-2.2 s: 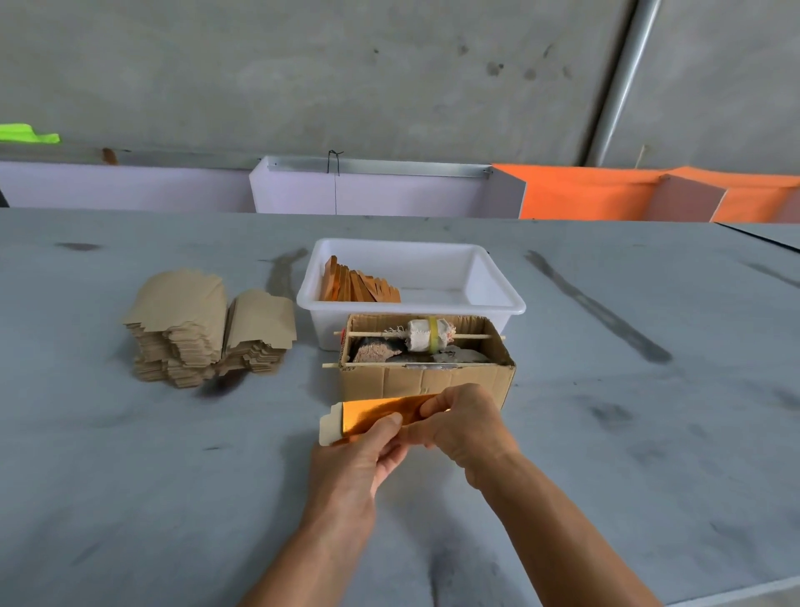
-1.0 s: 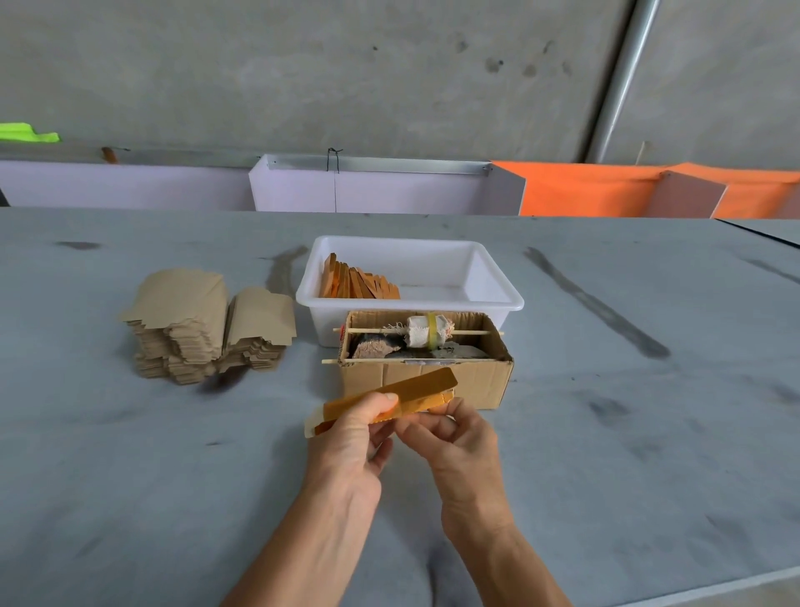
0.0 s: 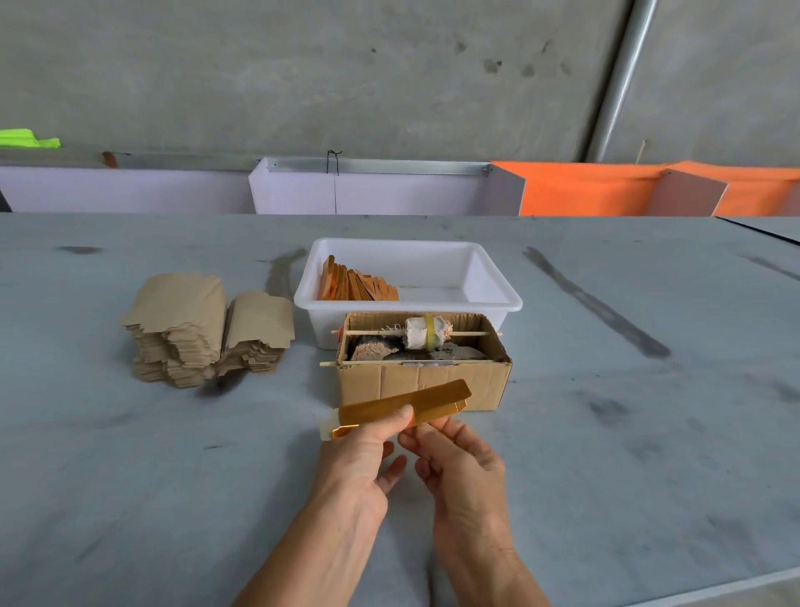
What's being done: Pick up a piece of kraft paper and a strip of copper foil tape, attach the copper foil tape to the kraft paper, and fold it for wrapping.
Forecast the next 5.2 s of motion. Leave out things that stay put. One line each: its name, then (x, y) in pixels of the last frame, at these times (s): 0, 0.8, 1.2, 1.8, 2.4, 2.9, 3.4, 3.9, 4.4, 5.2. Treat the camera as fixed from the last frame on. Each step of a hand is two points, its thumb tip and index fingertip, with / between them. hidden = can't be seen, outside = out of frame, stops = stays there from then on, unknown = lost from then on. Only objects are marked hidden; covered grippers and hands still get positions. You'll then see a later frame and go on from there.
copper foil kraft paper sleeve: (399, 407) (420, 415) (416, 407) (414, 394) (362, 270) (394, 272) (398, 292) stops
copper foil kraft paper sleeve: (260, 317) (260, 317) (260, 317) (260, 317) (260, 317) (260, 317) (260, 317) (262, 310) (264, 304) (342, 326)
left hand: (413, 408)/(391, 413) (399, 429)/(386, 428) (394, 422)/(386, 420) (375, 414)/(377, 408) (331, 294)/(322, 295) (342, 268)/(351, 276) (331, 277)/(347, 286) (225, 274)/(236, 246) (211, 287)/(221, 272) (292, 296)/(282, 280)
right hand: (411, 430)/(413, 422) (423, 413)/(435, 419) (446, 394)/(435, 407) (429, 389)/(433, 388) (355, 281)/(360, 290) (411, 280)/(410, 274) (408, 288)/(403, 288) (250, 322)/(249, 320) (247, 333)/(242, 334) (368, 292)/(368, 297)

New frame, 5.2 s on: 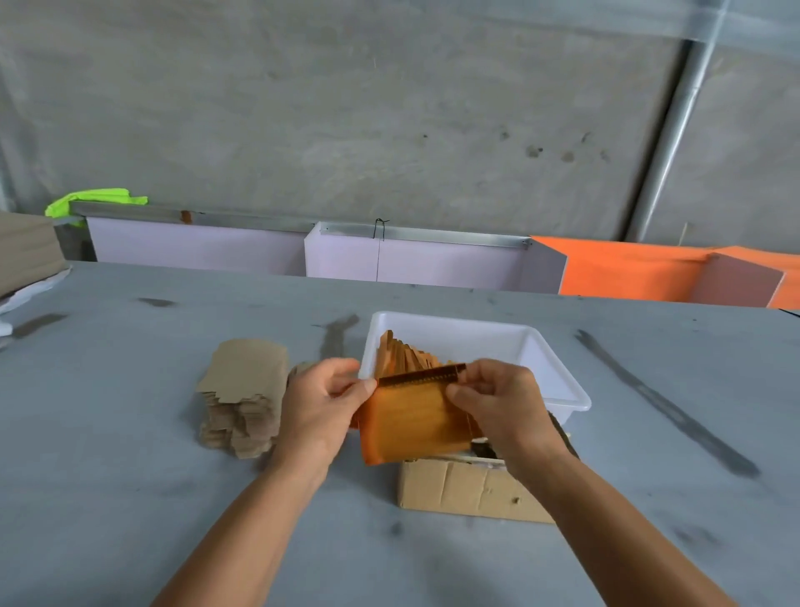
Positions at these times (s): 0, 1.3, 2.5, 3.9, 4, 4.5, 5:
copper foil kraft paper sleeve: (414, 415) (475, 573) (471, 575) (468, 577) (466, 580) (463, 581) (465, 589)
left hand: (371, 382)/(361, 364) outside (432, 587)/(426, 592) (448, 545)/(432, 524) (448, 548)/(435, 529) (445, 554)/(445, 531) (444, 538)/(451, 537)
right hand: (447, 386)/(450, 393) outside (525, 591)/(519, 596) (527, 552)/(501, 529) (506, 550)/(488, 532) (496, 532)/(478, 530) (504, 560)/(502, 568)

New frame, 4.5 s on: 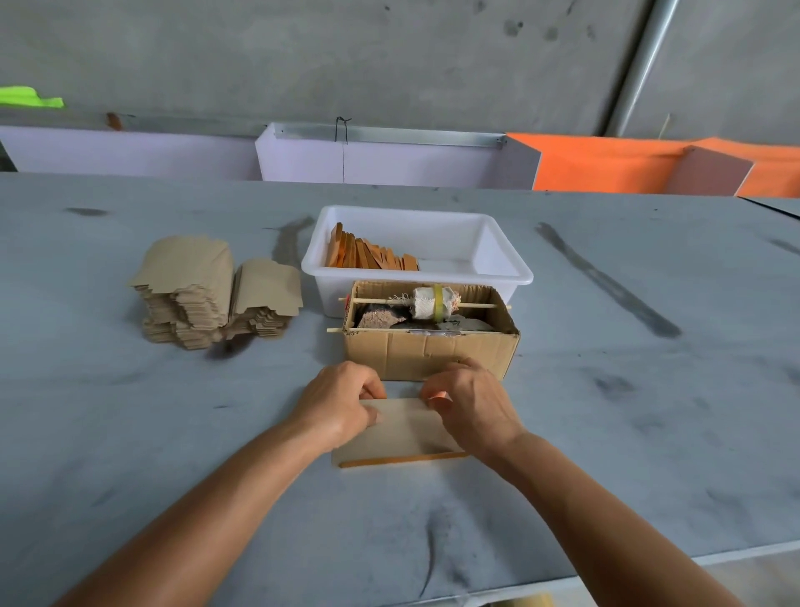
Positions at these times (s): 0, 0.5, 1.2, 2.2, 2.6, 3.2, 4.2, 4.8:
copper foil kraft paper sleeve: (402, 431) (403, 436) (404, 437) (405, 444) (403, 410) (436, 375) (433, 377) (418, 384)
left hand: (384, 410)/(385, 393) (383, 397)/(390, 397) (371, 409)/(384, 406) (378, 464)/(351, 429) (351, 428)/(351, 441) (375, 389)/(358, 368) (390, 388)/(391, 382) (384, 398)/(386, 396)
right hand: (430, 390)/(415, 390) (437, 410)/(433, 416) (431, 406)/(414, 407) (452, 415)/(424, 406) (469, 401)/(452, 391) (470, 385)/(466, 390) (479, 388)/(472, 379) (459, 414)/(463, 417)

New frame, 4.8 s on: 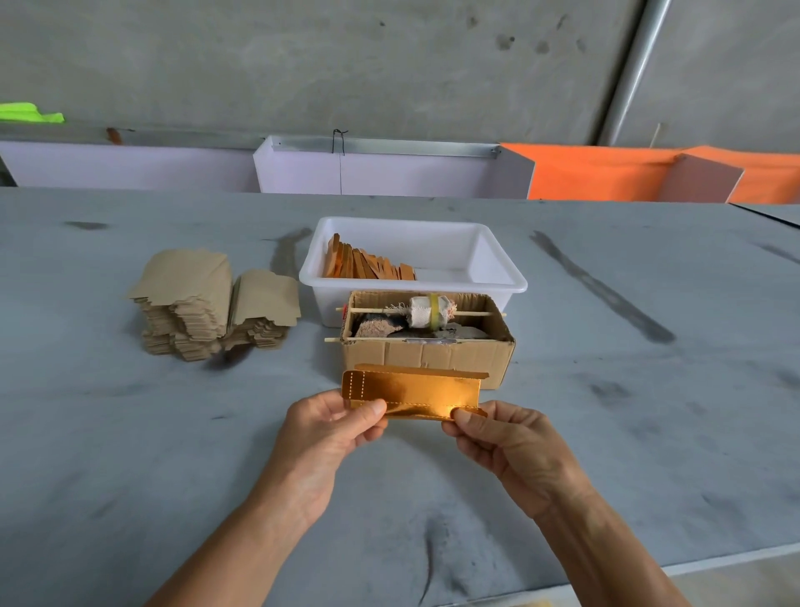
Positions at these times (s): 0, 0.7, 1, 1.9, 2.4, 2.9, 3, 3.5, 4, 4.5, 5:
copper foil kraft paper sleeve: (414, 393) (416, 377) (412, 374) (410, 377) (423, 374) (435, 394) (435, 397) (421, 407) (419, 406) (425, 391) (413, 381)
left hand: (381, 407)/(383, 405) (397, 392)/(390, 377) (390, 382)/(356, 362) (390, 383)/(388, 377) (385, 387)/(393, 376) (393, 436)/(420, 417) (387, 434)/(421, 415) (418, 425)/(412, 394) (413, 416)/(413, 402) (398, 401)/(384, 374) (404, 392)/(403, 389)
right hand: (455, 422)/(459, 425) (431, 394)/(458, 374) (428, 385)/(470, 366) (444, 387)/(441, 389) (462, 379)/(452, 379) (440, 392)/(446, 403) (440, 395)/(448, 407) (429, 409)/(425, 415) (421, 414)/(423, 419) (435, 402)/(451, 407) (436, 395)/(432, 395)

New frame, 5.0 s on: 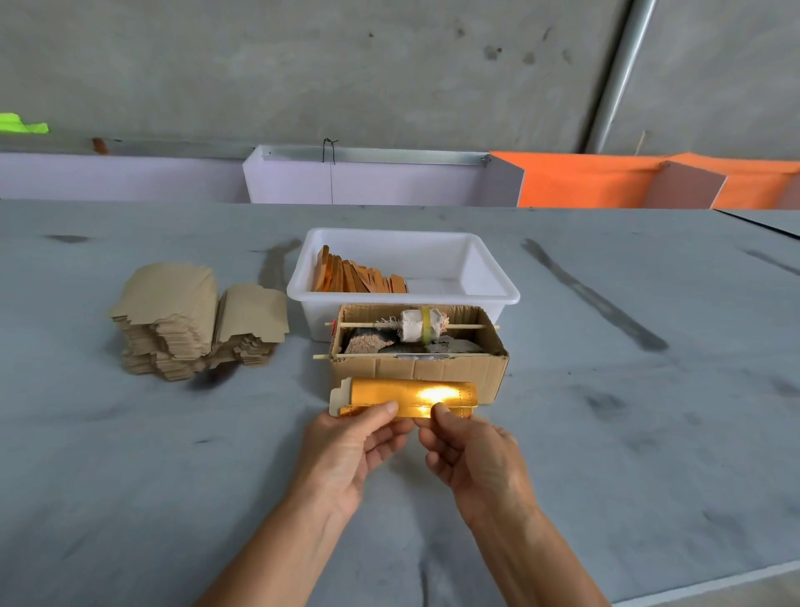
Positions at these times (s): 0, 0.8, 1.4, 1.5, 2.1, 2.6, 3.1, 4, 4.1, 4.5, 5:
right hand: (430, 412)/(426, 412) (434, 341)/(450, 334) (430, 348)/(450, 327) (432, 348)/(450, 328) (418, 346)/(445, 324) (421, 350)/(445, 327) (435, 349)/(442, 337) (435, 346)/(447, 329) (434, 348)/(449, 331) (432, 368)/(454, 346) (433, 374)/(458, 359)

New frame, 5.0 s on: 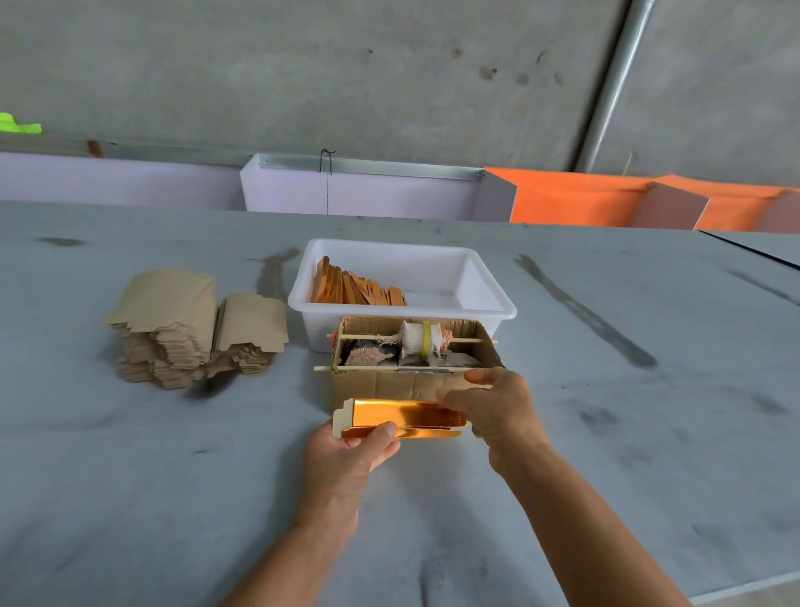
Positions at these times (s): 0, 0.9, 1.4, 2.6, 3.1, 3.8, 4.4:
copper foil kraft paper sleeve: (400, 417) (398, 419) (395, 416) (391, 416) (384, 420) (382, 422) (395, 415)
left hand: (394, 425)/(381, 416) (392, 425)/(382, 419) (390, 423)/(381, 416) (389, 425)/(383, 421) (392, 427)/(387, 421) (400, 422)/(379, 420) (406, 407)/(380, 403)
right hand: (433, 388)/(457, 374) (438, 398)/(459, 387) (406, 435)/(419, 427) (404, 441)/(403, 424) (401, 446)/(401, 425) (399, 444)/(429, 403) (404, 435)/(440, 398)

